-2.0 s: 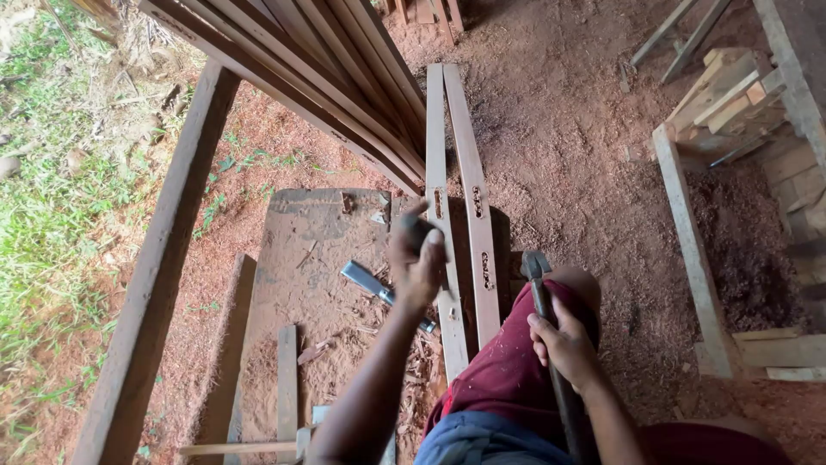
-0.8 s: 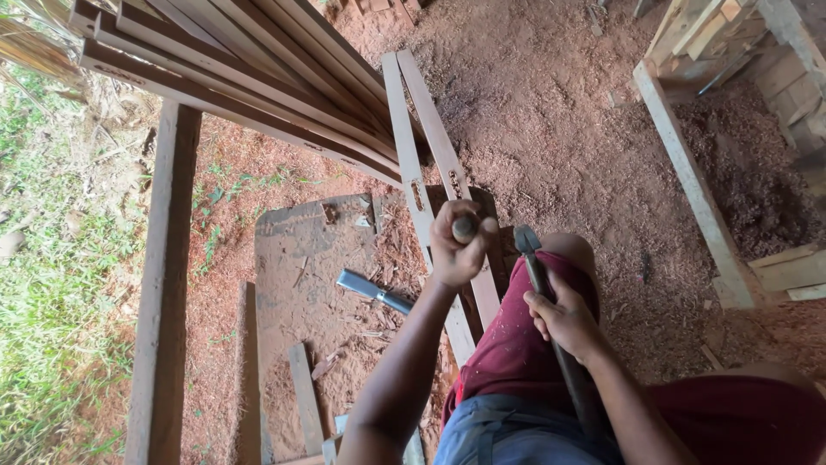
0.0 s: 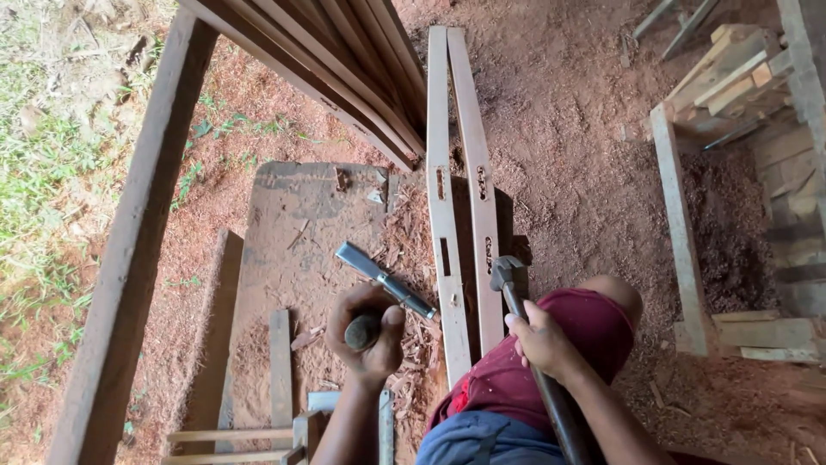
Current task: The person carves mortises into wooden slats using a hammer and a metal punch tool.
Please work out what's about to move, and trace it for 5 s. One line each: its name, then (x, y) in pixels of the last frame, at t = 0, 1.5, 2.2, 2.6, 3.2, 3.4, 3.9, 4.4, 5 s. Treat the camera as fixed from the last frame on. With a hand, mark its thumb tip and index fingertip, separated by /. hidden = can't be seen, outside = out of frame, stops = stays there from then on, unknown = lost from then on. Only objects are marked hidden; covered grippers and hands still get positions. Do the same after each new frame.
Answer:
claw hammer: (519, 314) (513, 292) (578, 302) (582, 301) (579, 295) (579, 294) (576, 289) (601, 291) (559, 269)
narrow chisel with wooden handle: (365, 332) (413, 303) (519, 234) (524, 234) (542, 249) (525, 238) (461, 226) (503, 246) (512, 250)
left hand: (394, 309)/(376, 289) (450, 289)/(430, 265) (549, 236)/(527, 242) (557, 236)/(534, 242) (578, 263)/(552, 258) (558, 246)/(536, 246) (478, 228)/(471, 233) (536, 248)/(517, 247) (545, 262)/(546, 249)
right hand: (508, 315)/(509, 322) (500, 290)/(503, 296) (560, 316)/(572, 280) (563, 312)/(571, 282) (561, 308)/(566, 284) (562, 308)/(570, 280) (557, 304)/(562, 278) (584, 306)/(591, 270) (568, 319)/(579, 261)

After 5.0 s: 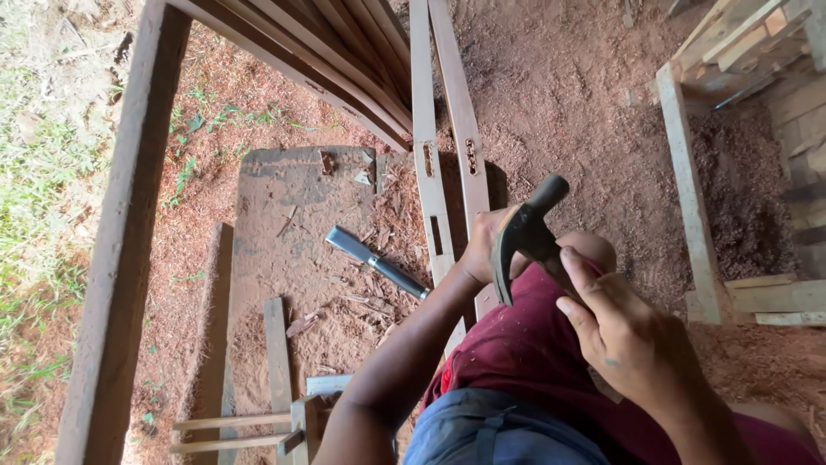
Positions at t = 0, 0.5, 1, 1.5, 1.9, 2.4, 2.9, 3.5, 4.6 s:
claw hammer: (549, 256) (545, 253) (788, 392) (728, 210) (536, 249) (529, 249) (571, 289) (581, 284) (579, 277)
narrow chisel with wooden handle: (503, 236) (496, 229) (511, 231) (510, 231) (490, 241) (492, 239) (493, 189) (458, 222) (426, 232)
left hand: (537, 248)/(538, 234) (531, 250)/(528, 232) (544, 240)/(513, 243) (538, 241)/(511, 244) (532, 249)/(524, 241) (521, 247)/(525, 232) (520, 168)/(506, 180) (485, 213)/(470, 222) (445, 231)/(434, 238)
right hand: (559, 308)/(568, 247) (550, 294)/(561, 237) (815, 303)/(803, 314) (594, 284)/(600, 225) (552, 294)/(549, 243) (549, 291)/(542, 248) (552, 299)/(576, 265) (560, 296)/(585, 262) (559, 291)/(582, 258)

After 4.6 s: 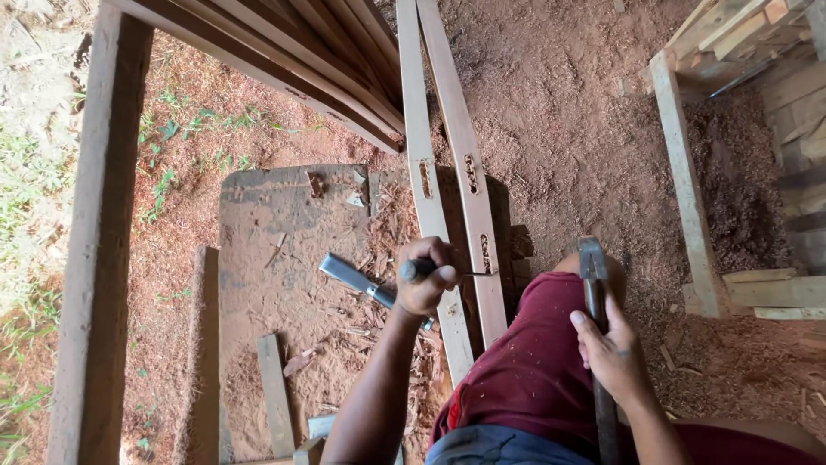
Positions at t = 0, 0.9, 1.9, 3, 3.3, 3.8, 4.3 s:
claw hammer: (595, 300) (807, 292) (615, 287) (609, 278) (609, 274) (534, 237) (525, 226)
narrow chisel with wooden handle: (430, 270) (486, 261) (495, 214) (491, 208) (492, 215) (373, 335) (309, 365)
left hand: (451, 269)/(438, 274) (515, 264)/(498, 263) (527, 206)/(510, 218) (520, 190)/(498, 190) (522, 198)/(500, 199) (399, 319)/(380, 313) (333, 358)/(322, 341)
right hand: (574, 317)/(596, 277) (681, 358)/(679, 345) (605, 304)/(629, 256) (593, 289)/(624, 253) (592, 288)/(621, 252) (549, 261)/(545, 221) (539, 247)/(534, 213)

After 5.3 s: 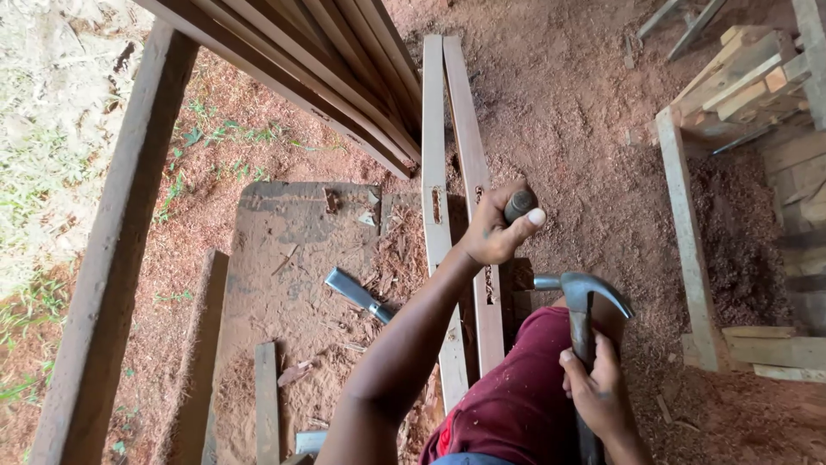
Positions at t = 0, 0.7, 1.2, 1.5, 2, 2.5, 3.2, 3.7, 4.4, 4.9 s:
claw hammer: (582, 333) (584, 335) (585, 331) (586, 329) (603, 333) (749, 376) (808, 354) (598, 301) (587, 326) (588, 320)
narrow chisel with wooden handle: (512, 213) (501, 206) (526, 194) (555, 203) (549, 216) (525, 249) (517, 245) (507, 284) (430, 249) (432, 241)
left hand: (542, 218)/(523, 222) (530, 198)/(515, 204) (570, 180)/(544, 188) (607, 202)/(579, 204) (594, 217)/(591, 210) (553, 262)/(530, 257) (547, 256)/(522, 251) (535, 287)/(515, 289) (460, 237)/(447, 240) (438, 225)/(435, 222)
right hand: (564, 353)/(572, 330) (567, 355)/(572, 333) (567, 350)/(573, 330) (568, 350)/(572, 331) (584, 351)/(584, 346) (798, 371)/(759, 370) (678, 310)/(669, 304) (579, 324)/(608, 279) (571, 344)/(602, 312) (572, 338)/(601, 304)

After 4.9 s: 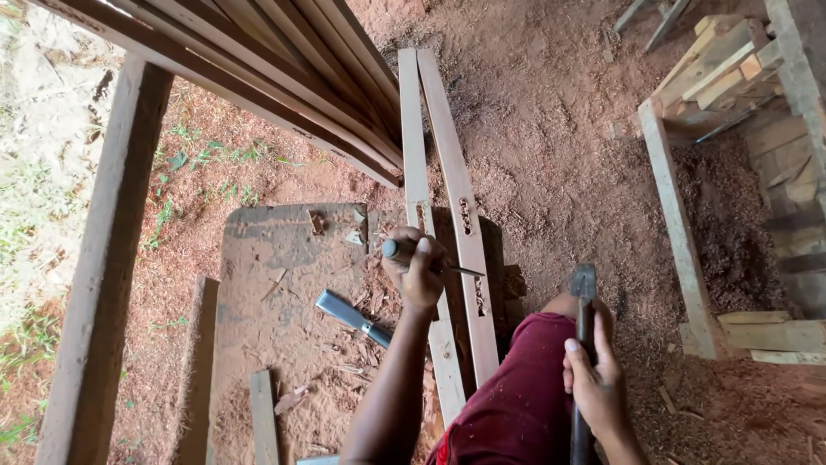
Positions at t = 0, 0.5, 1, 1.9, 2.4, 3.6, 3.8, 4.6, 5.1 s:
claw hammer: (585, 323) (586, 324) (718, 273) (539, 292) (528, 316) (585, 324) (585, 379) (615, 326) hidden
narrow chisel with wooden handle: (419, 258) (417, 262) (464, 267) (479, 261) (471, 280) (540, 271) (566, 308) (556, 247) (523, 284)
left hand: (424, 242)/(421, 239) (424, 246)/(424, 250) (493, 252)/(478, 261) (508, 250)/(503, 233) (511, 267)/(501, 256) (586, 274)/(562, 247) (628, 321)/(615, 278) (596, 262)/(597, 237) (572, 299)/(569, 280)
right hand: (570, 343)/(597, 306) (570, 344)/(598, 309) (666, 338)/(705, 330) (555, 343)/(567, 280) (545, 359)/(549, 308) (573, 337)/(589, 302) (582, 336)/(580, 321) (608, 338)/(622, 314) unknown

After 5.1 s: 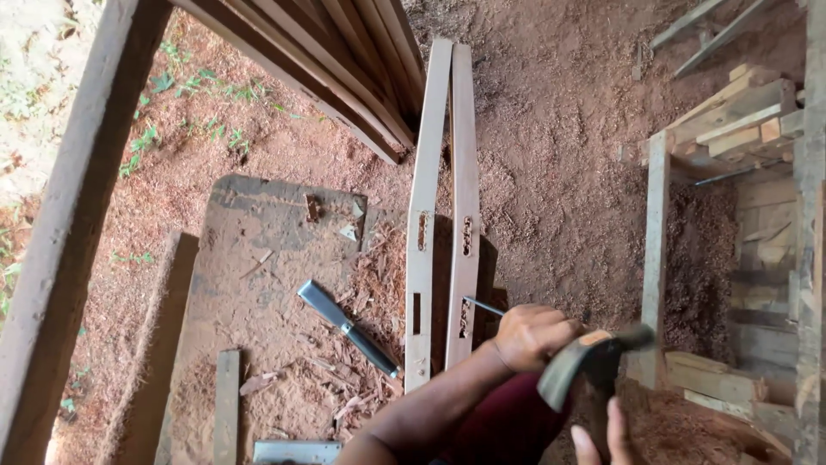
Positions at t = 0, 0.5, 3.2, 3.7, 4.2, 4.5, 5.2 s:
narrow chisel with wooden handle: (536, 327) (507, 356) (383, 307) (374, 305) stops
wide chisel with black handle: (347, 327) (347, 327) (347, 327) (362, 338) (424, 266) (485, 300) (472, 316)
left hand: (578, 349)/(581, 330) (538, 347)/(529, 337) (387, 326)/(402, 316) (375, 354)/(391, 340) (456, 259)/(429, 227) (511, 292)/(495, 250) (485, 302)/(477, 304)

